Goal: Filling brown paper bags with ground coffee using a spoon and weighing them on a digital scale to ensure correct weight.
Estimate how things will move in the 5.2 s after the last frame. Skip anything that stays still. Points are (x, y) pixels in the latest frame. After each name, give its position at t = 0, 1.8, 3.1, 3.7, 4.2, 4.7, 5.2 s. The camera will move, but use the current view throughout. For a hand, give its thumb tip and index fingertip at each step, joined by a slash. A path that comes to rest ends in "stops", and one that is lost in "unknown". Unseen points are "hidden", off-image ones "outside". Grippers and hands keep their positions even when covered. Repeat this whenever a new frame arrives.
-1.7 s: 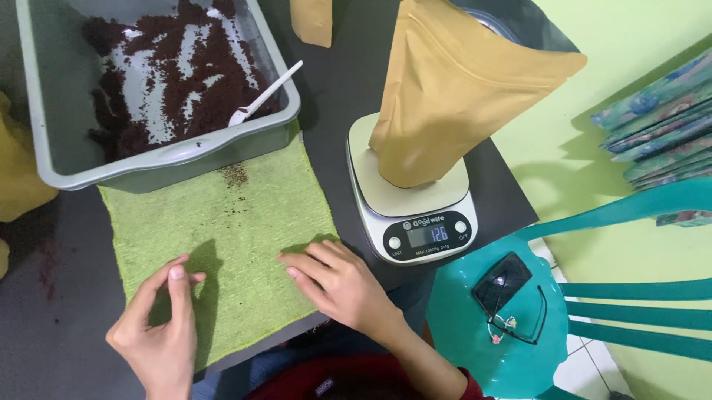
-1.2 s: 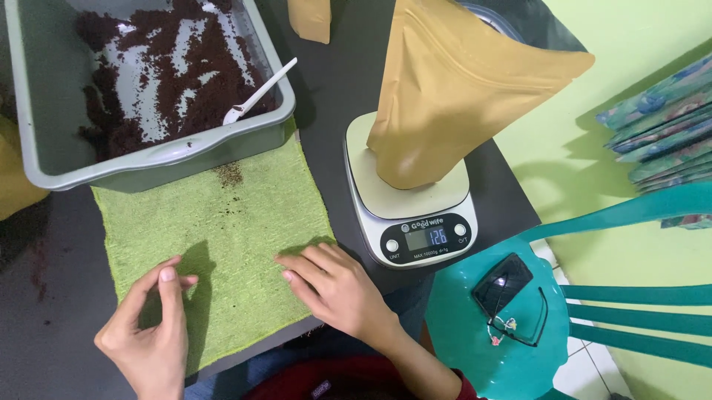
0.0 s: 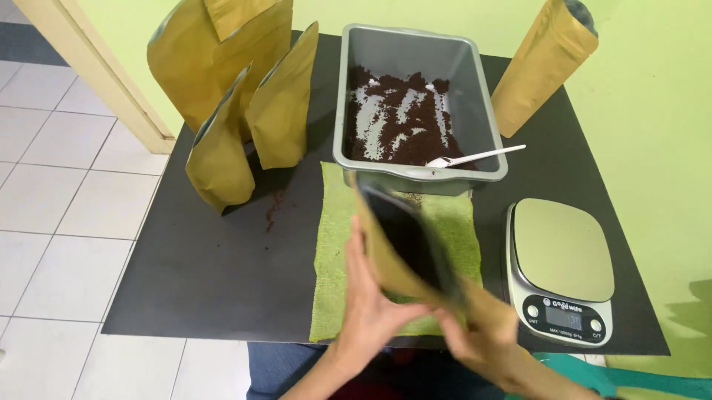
brown paper pouch: (406, 247) (348, 274) (378, 221) (359, 257) (370, 257) (384, 222) (383, 223)
white plastic spoon: (473, 157) (390, 151) (444, 189) (460, 133) (436, 150) (496, 132) (465, 182)
left hand: (438, 302)/(363, 227) (327, 329)/(303, 300) (384, 261)/(332, 212) (367, 264)/(323, 227) (369, 265)/(329, 226) (383, 262)/(335, 218) (383, 262)/(335, 218)
right hand: (451, 304)/(442, 302) (395, 147)/(400, 156) (485, 209)/(489, 188) (488, 130)/(490, 136) (464, 138)/(450, 152) (526, 123)/(520, 136) (520, 189)/(504, 174)

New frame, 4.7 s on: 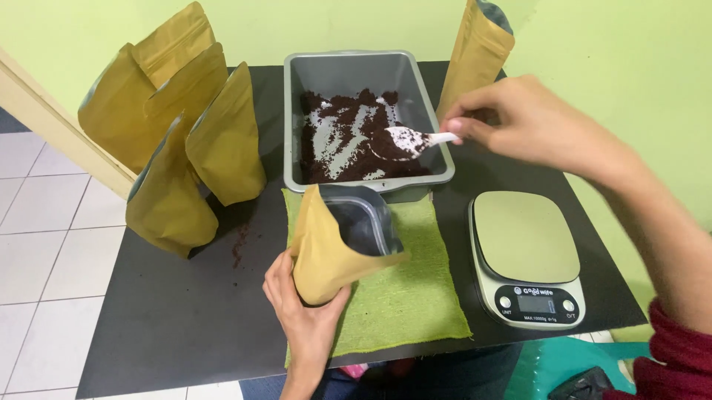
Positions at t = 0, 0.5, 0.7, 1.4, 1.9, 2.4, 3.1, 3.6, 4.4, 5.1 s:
brown paper pouch: (339, 244) (339, 245) (329, 249) (416, 242) (417, 245) (596, 191) (592, 187) (592, 187) (592, 187) (583, 177)
white plastic spoon: (428, 139) (394, 196) (419, 139) (414, 167) stops
left hand: (349, 284)/(291, 248) (349, 283)/(292, 247) (356, 286)/(294, 250) (432, 299)/(360, 231) (380, 266)/(384, 257) (346, 263)/(350, 253) (354, 263)/(356, 254) (378, 294)/(377, 280) (384, 292)/(383, 283) (384, 291)/(385, 282)
right hand: (451, 127)/(450, 140) (442, 196)/(421, 185) (446, 145)/(449, 134) (456, 277)/(452, 277) (448, 275)/(450, 272) (585, 243)/(590, 254) (611, 280)/(655, 259) (389, 297)/(386, 282) (393, 299)/(390, 292) (591, 220)/(594, 249)

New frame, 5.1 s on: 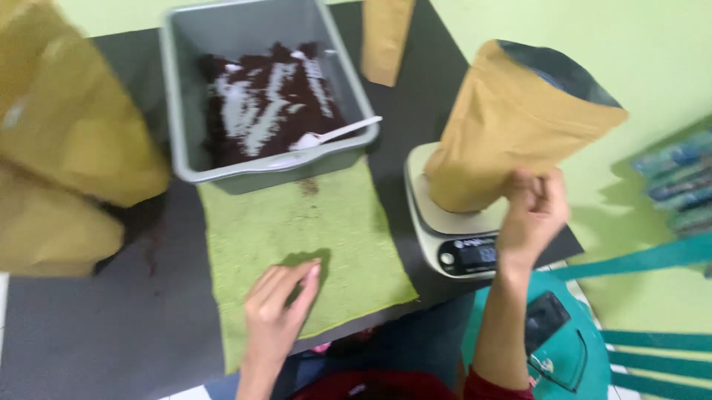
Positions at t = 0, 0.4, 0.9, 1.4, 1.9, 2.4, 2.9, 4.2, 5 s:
brown paper pouch: (512, 124) (382, 174) (343, 198) (337, 208) (340, 220) (343, 225) (340, 245) (331, 255) (333, 255)
left hand: (319, 274)/(318, 265) (309, 247)/(306, 207) (291, 241)/(299, 227) (289, 252)/(296, 230) (297, 261)/(307, 252) (344, 271)/(328, 234) (332, 257)/(329, 233) (339, 251)/(322, 224) (346, 243)/(333, 221)
right hand: (525, 169)/(527, 200) (410, 192)/(407, 203) (376, 215)/(366, 198) (373, 223)/(361, 217) (367, 244)/(360, 242) (350, 260)/(345, 228) (344, 253)/(338, 235) (344, 240)/(374, 206) (352, 229)/(357, 232)

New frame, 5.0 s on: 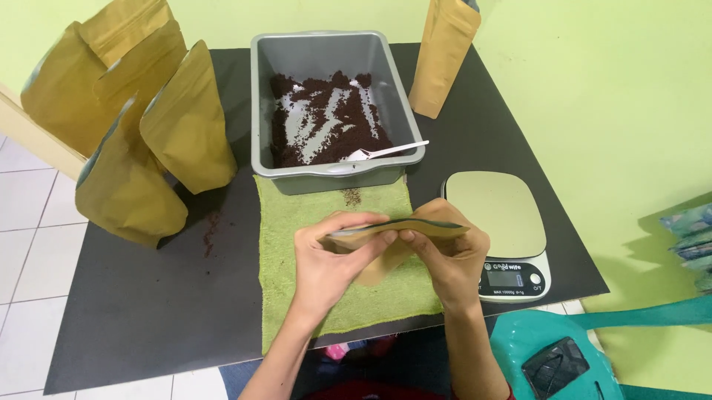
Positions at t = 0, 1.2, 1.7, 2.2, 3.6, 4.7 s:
brown paper pouch: (387, 244) (389, 245) (389, 243) (390, 237) (141, 314) (33, 216)
left hand: (395, 238)/(386, 218) (367, 237)/(362, 229) (344, 231)/(348, 222) (380, 233)/(369, 215) (4, 372)/(44, 357) outside
right hand: (400, 228)/(405, 230) (429, 230)/(423, 231) (442, 225)/(429, 228) (407, 227)/(437, 209) (458, 238)/(452, 213) (426, 253)/(422, 229)

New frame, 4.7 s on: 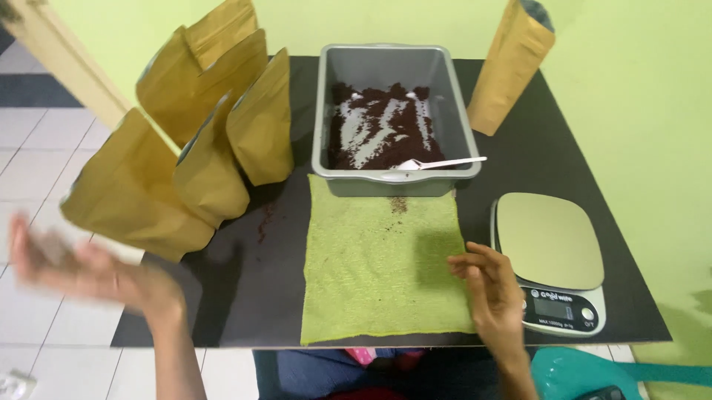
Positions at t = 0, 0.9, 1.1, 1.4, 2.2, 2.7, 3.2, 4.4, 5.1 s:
brown paper pouch: (510, 67) (521, 71) (597, 78) (446, 266) (305, 301) (409, 287) (382, 253) (397, 250) (398, 253)
white plastic spoon: (439, 164) (439, 164) (439, 164) (439, 164) (439, 164) (415, 117) (381, 116) (386, 76) (393, 141)
left hand: (73, 247)/(25, 234) (374, 280)/(361, 249) (389, 288)/(360, 245) (455, 325)/(373, 245) (386, 290)/(325, 244) (403, 303)/(383, 262) (407, 304)/(401, 259) (414, 303)/(397, 256) (399, 301)/(395, 256)
right hand: (469, 273)/(468, 248) (543, 61)/(561, 72) (619, 107)/(634, 124) (510, 313)/(504, 316) (431, 142)/(438, 141) (449, 112)/(448, 120) (399, 111)/(394, 123) (409, 87)/(403, 85) (412, 129)/(412, 142)

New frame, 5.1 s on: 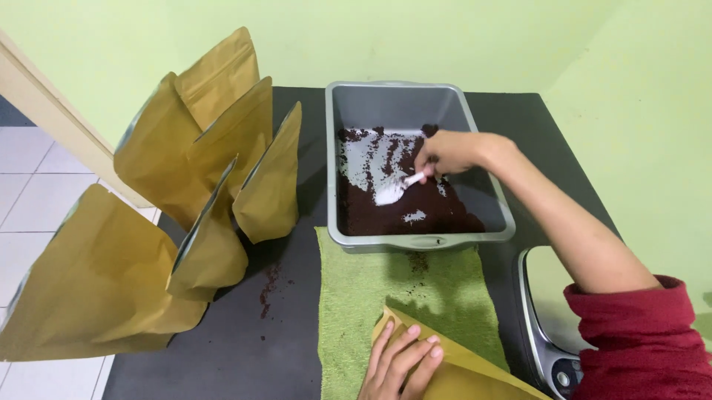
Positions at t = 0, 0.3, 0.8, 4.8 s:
brown paper pouch: (458, 364) (468, 374) (472, 384) hidden
white plastic spoon: (406, 183) (425, 142) (435, 182) (414, 151)
right hand: (428, 172)/(427, 185) (452, 141)/(451, 143) (460, 170)/(452, 176) (431, 164)/(428, 156)

